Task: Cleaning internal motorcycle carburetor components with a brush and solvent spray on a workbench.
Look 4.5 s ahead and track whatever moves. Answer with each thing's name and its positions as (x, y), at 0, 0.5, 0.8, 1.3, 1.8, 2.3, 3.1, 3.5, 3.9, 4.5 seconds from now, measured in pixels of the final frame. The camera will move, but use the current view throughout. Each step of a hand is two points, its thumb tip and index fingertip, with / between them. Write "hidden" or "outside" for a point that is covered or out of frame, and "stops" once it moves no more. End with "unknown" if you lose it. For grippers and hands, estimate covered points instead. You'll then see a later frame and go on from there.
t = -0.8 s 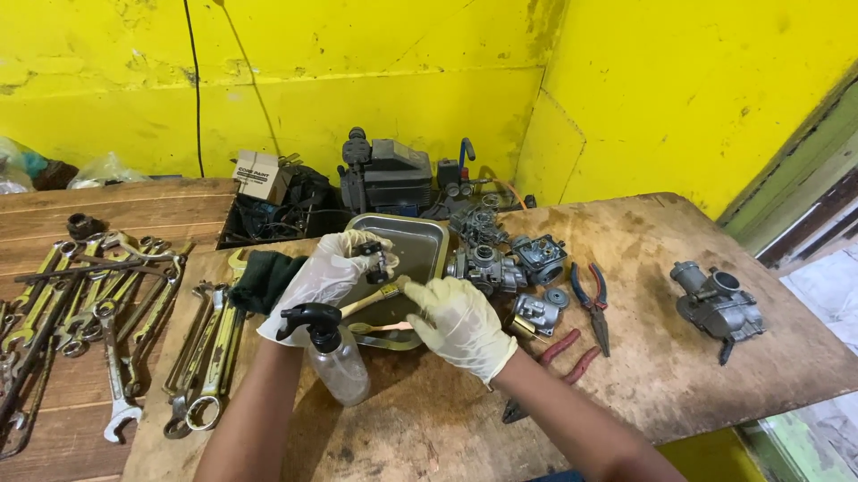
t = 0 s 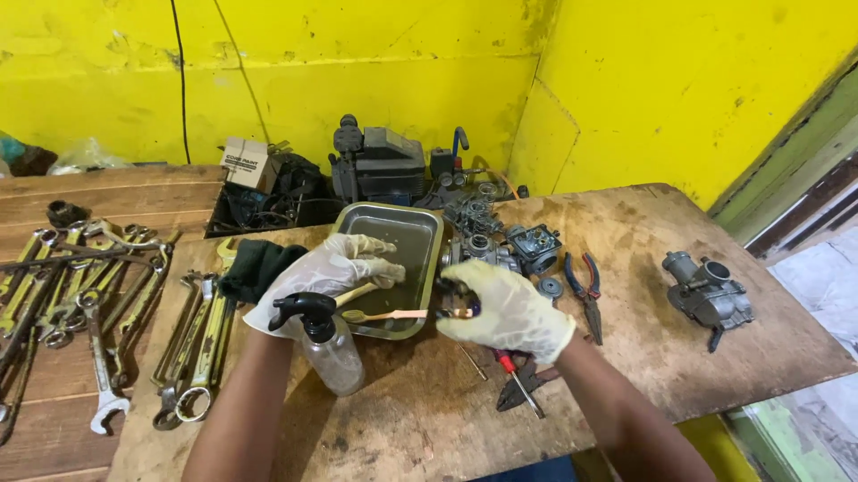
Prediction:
clear spray bottle with black trigger: (331, 348) (331, 348) (331, 348) (331, 348) (332, 352) (386, 346) (430, 352) (438, 349) stops
small black carburetor float: (457, 299) (415, 277) (390, 267) (377, 262) (370, 257) (357, 242) (361, 237) (364, 241) (364, 241) (370, 246)
left hand: (399, 270)/(406, 257) (407, 268)/(412, 256) (410, 268)/(417, 257) (393, 255)/(399, 250) (388, 258)/(383, 258) (382, 240)/(379, 233) (382, 233)/(377, 220) (386, 242)/(385, 224) (392, 249)/(392, 233) (378, 248)/(393, 234)
right hand: (439, 321)/(440, 277) (413, 306)/(413, 250) (382, 294)/(385, 237) (374, 296)/(379, 237) (303, 380)/(279, 299) (333, 330)/(329, 289) (380, 292)/(392, 287) (392, 284)/(401, 282) (389, 282)/(402, 279) (394, 287)/(405, 287)

